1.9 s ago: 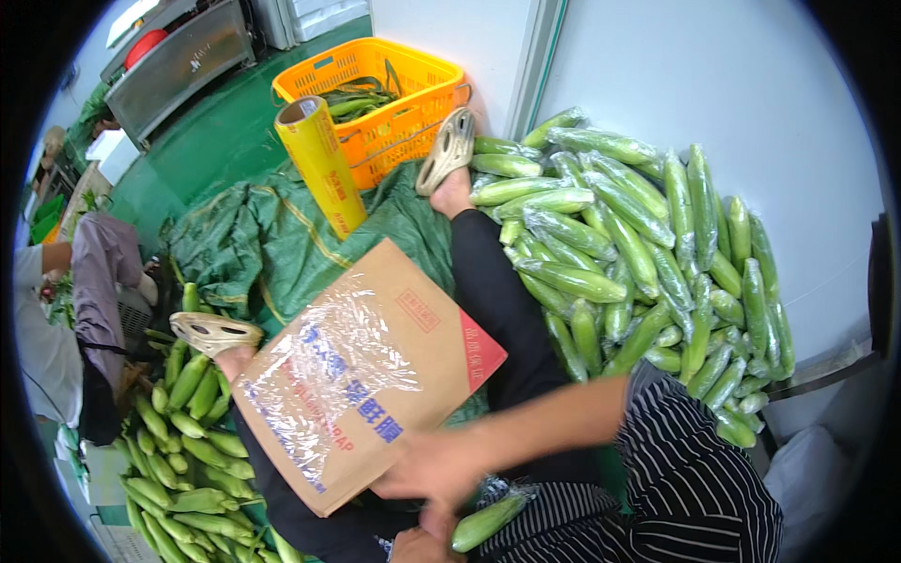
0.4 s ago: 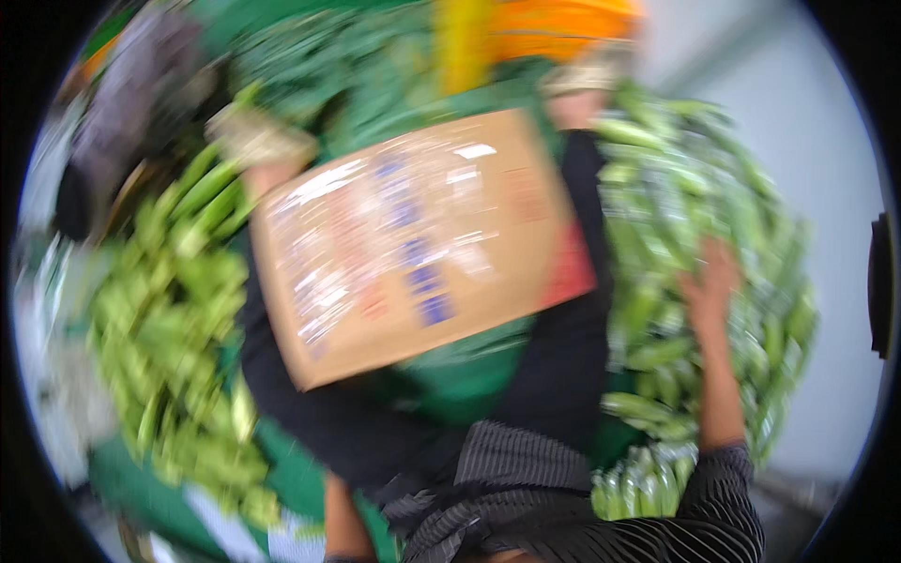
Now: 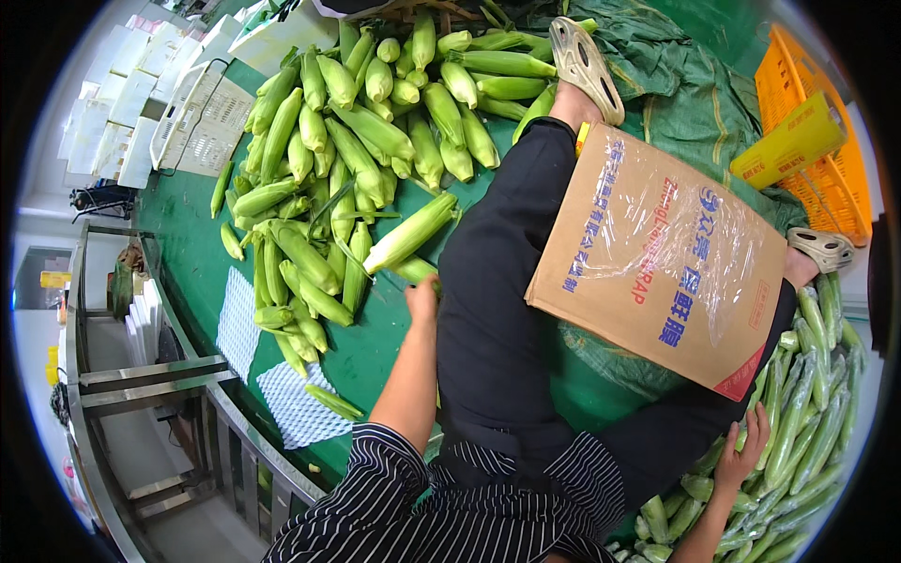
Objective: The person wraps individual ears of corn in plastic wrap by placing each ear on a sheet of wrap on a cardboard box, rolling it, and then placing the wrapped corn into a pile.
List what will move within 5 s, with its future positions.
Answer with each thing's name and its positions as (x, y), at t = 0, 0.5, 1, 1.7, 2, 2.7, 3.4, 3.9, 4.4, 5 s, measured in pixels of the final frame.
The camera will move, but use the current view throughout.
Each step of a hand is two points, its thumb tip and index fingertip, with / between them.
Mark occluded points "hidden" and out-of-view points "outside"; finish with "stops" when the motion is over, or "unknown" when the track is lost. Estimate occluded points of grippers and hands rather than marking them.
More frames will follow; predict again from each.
ear of corn: (414, 270) (361, 328) (686, 239) (668, 220) (652, 298) (655, 269) (569, 460) (628, 433) (809, 417) (777, 404)
ear of corn: hidden hidden hidden hidden hidden hidden (453, 211) (453, 211) (453, 211) (422, 211)
clear plastic wrap: (667, 236) (667, 236) (695, 238) (677, 207) (677, 238) (683, 216) (680, 243) stops
left hand: (439, 268)/(426, 271) (354, 311)/(369, 312) (688, 263)/(722, 222) (585, 214)/(586, 207) (662, 294)/(665, 254) (652, 272)/(667, 243) (535, 458)/(560, 436) (604, 500)/(600, 486) (446, 253)/(448, 248) (420, 250)/(414, 240)
right hand: (740, 430)/(753, 414) (718, 404)/(739, 375) (722, 323)/(723, 317) (694, 271)/(721, 231) (680, 325)/(700, 278) (665, 266)/(658, 238) (603, 379)/(616, 321) (693, 411)/(681, 396) (785, 461)/(808, 447) (767, 456)/(776, 444)

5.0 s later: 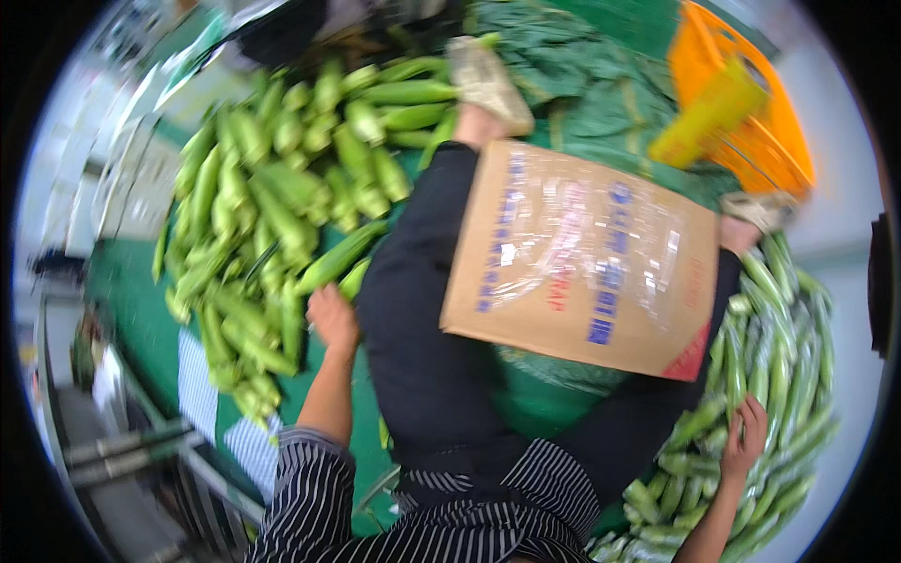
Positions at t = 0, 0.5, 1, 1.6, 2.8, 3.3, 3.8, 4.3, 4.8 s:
ear of corn: (342, 258) (576, 254) (619, 253) (596, 269) (589, 335) (499, 464) (609, 406) (792, 395) hidden
clear plastic wrap: (591, 242) (599, 228) (626, 221) (601, 234) (600, 239) (612, 253) stops
left hand: (347, 295)/(339, 287) (522, 298)/(536, 224) (587, 269)/(623, 225) (476, 258)/(483, 249) (553, 352)/(573, 315) (462, 478)/(492, 441) (544, 477)/(553, 483) (320, 226)/(307, 214) (335, 282)/(322, 261)
right hand: (738, 420)/(744, 407) (645, 333)/(652, 303) (652, 283)/(665, 258) (619, 312)/(624, 259) (573, 220)/(583, 174) (511, 494)/(523, 460) (637, 406)/(608, 394) (767, 416)/(792, 398) (703, 413)/(717, 389)

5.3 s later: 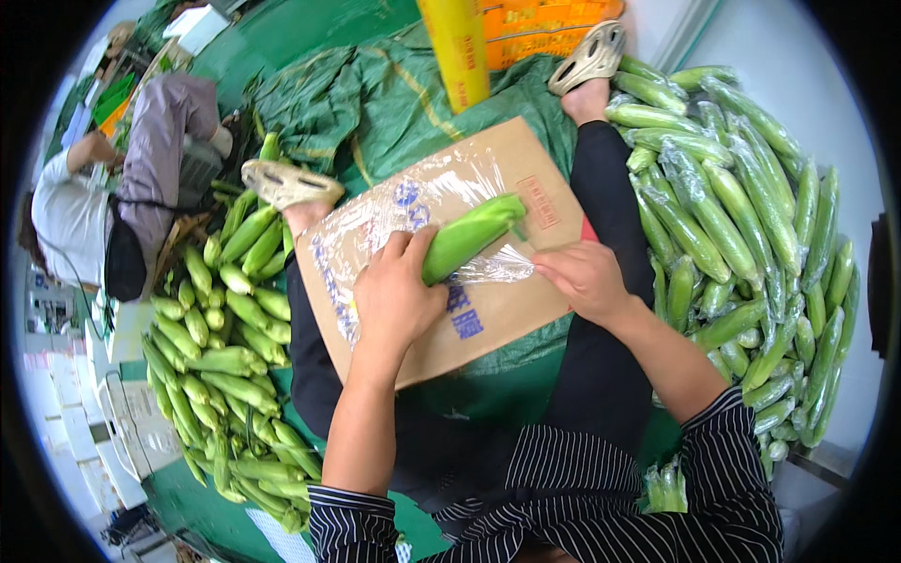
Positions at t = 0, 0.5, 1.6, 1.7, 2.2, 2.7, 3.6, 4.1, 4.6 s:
ear of corn: (445, 251) (440, 239) (414, 283) (419, 306) (411, 292) (352, 222) (510, 484) (492, 486) (536, 443)
clear plastic wrap: (429, 232) (426, 219) (403, 244) (400, 255) (404, 236) (363, 213) (425, 262) stops
left hand: (432, 286)/(430, 231) (419, 283)/(412, 225) (335, 342)/(336, 339) (335, 351)/(339, 345) (430, 289)/(407, 262) (427, 238)/(413, 201) (518, 477)/(535, 447) (468, 487)/(458, 471) (521, 552)/(511, 530)
right hand: (545, 278)/(543, 265) (542, 262)/(543, 250) (490, 282)/(461, 238) (499, 303)/(471, 260) (476, 302)/(446, 251) (440, 218)/(425, 180) (423, 285)/(399, 232) (539, 498)/(522, 450) (554, 351)/(500, 358)

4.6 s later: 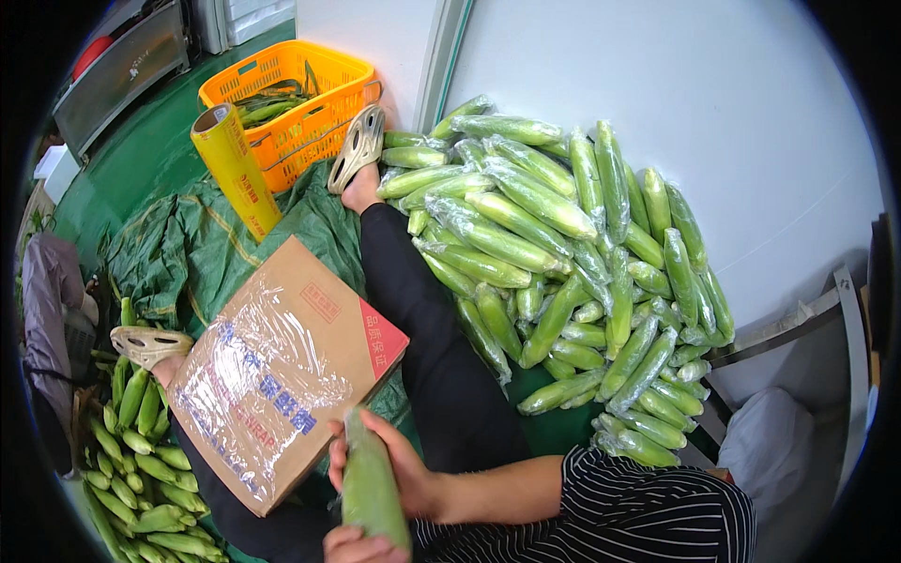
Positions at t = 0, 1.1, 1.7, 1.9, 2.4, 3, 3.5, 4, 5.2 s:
ear of corn with long leaf: hidden hidden (169, 525) (157, 506) (264, 399) (272, 401) (287, 426) (295, 434) (327, 437)
clear plastic wrap: (256, 383) (256, 383) (256, 383) (256, 383) (241, 370) (249, 371) (254, 380) stops
left hand: outside (207, 522)/(201, 520) (168, 520)/(170, 512) (204, 528)/(172, 528) (262, 443)/(245, 387) (238, 476)/(233, 469) (291, 429)/(267, 423) (297, 440)/(265, 431) (306, 464)/(298, 435)
right hand: (363, 417)/(322, 439) (504, 261)/(487, 238) (440, 392)/(418, 375) (377, 384)/(337, 356) (292, 364)/(290, 338) (311, 391)/(276, 360) (305, 415)/(275, 373) (340, 334)/(315, 326) (250, 412)/(222, 381)

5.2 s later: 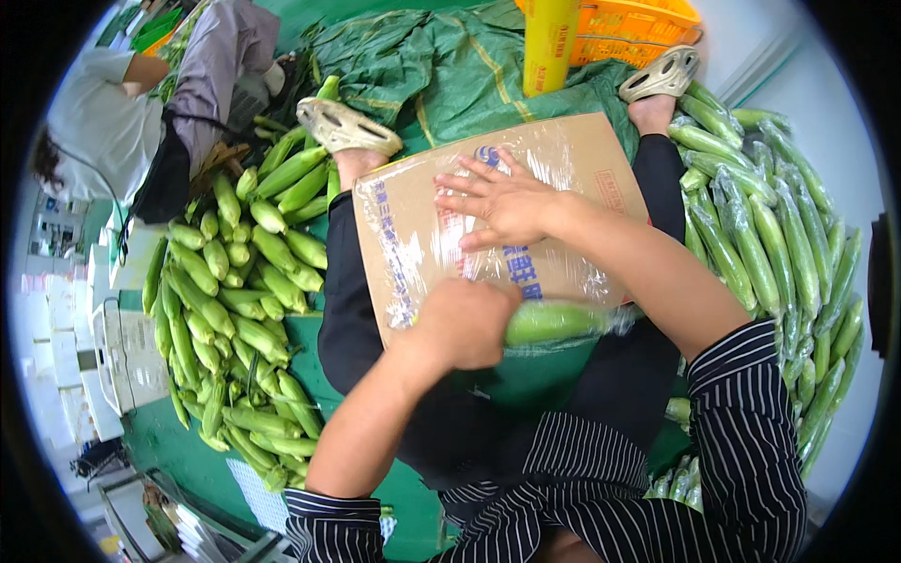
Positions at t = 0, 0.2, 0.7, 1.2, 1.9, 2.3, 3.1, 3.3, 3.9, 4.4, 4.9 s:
ear of corn with long leaf: (532, 324) (533, 450) (520, 435) (515, 427) (456, 415) (459, 385) (474, 429) (455, 386) (546, 406) (821, 214) hidden
left hand: (490, 335)/(501, 303) (496, 464)/(512, 436) (488, 479)/(493, 445) (491, 483)/(503, 438) (456, 499)/(475, 447) (500, 451)/(464, 373) (365, 370)/(411, 402) (315, 363)/(350, 380) (506, 391)/(535, 364) (458, 332)/(461, 328) (326, 319)/(314, 316)
right hand: (463, 250)/(442, 203) (469, 244)/(450, 190) (611, 418)/(620, 406) (628, 352)/(623, 373) (601, 420)/(598, 410) (493, 477)/(487, 390) (525, 463)/(479, 412) (493, 418)/(503, 346) (540, 457)/(541, 376) (821, 233)/(832, 212) (645, 304)/(648, 285)

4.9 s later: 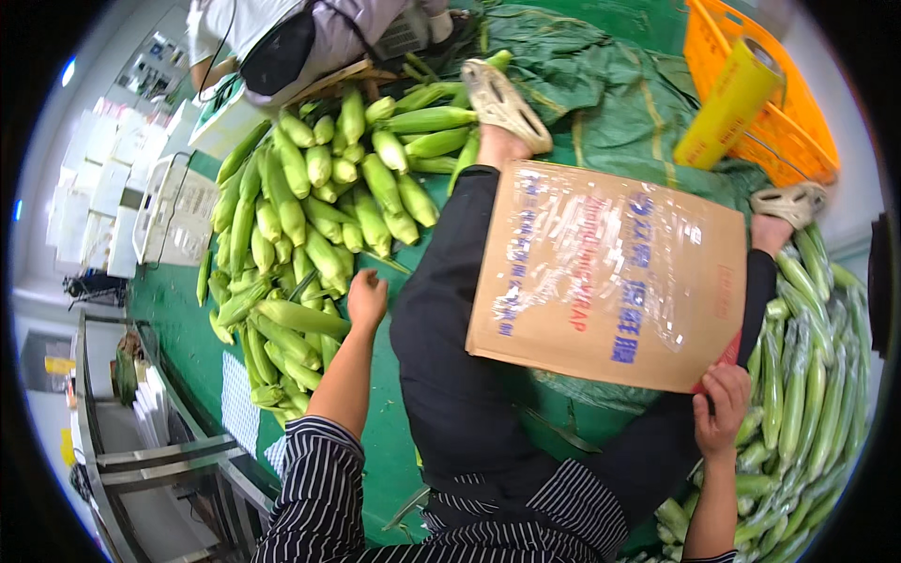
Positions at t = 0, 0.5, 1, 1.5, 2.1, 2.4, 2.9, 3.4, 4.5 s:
ear of corn: (306, 320) (378, 422) (324, 384) (611, 245) (599, 240) (580, 334) (599, 196) (600, 321) (668, 340)
clear plastic wrap: (598, 260) (598, 260) (598, 260) (624, 228) (588, 224) (602, 261) (608, 198) (601, 227) (602, 260)
left hand: (383, 281)/(372, 273) (386, 422)/(374, 391) (352, 404)/(310, 371) (597, 261)/(603, 216) (483, 262)/(482, 256) (515, 316)/(509, 303) (568, 190)/(582, 165) (586, 339)/(585, 297) (619, 478)/(644, 467)
right hand: (698, 395)/(708, 379) (695, 346)/(704, 327) (674, 366)/(680, 319) (698, 312)/(701, 303) (624, 282)/(635, 232) (609, 371)/(611, 320) (596, 237)/(619, 187) (567, 244)/(566, 198) (680, 424)/(680, 370)

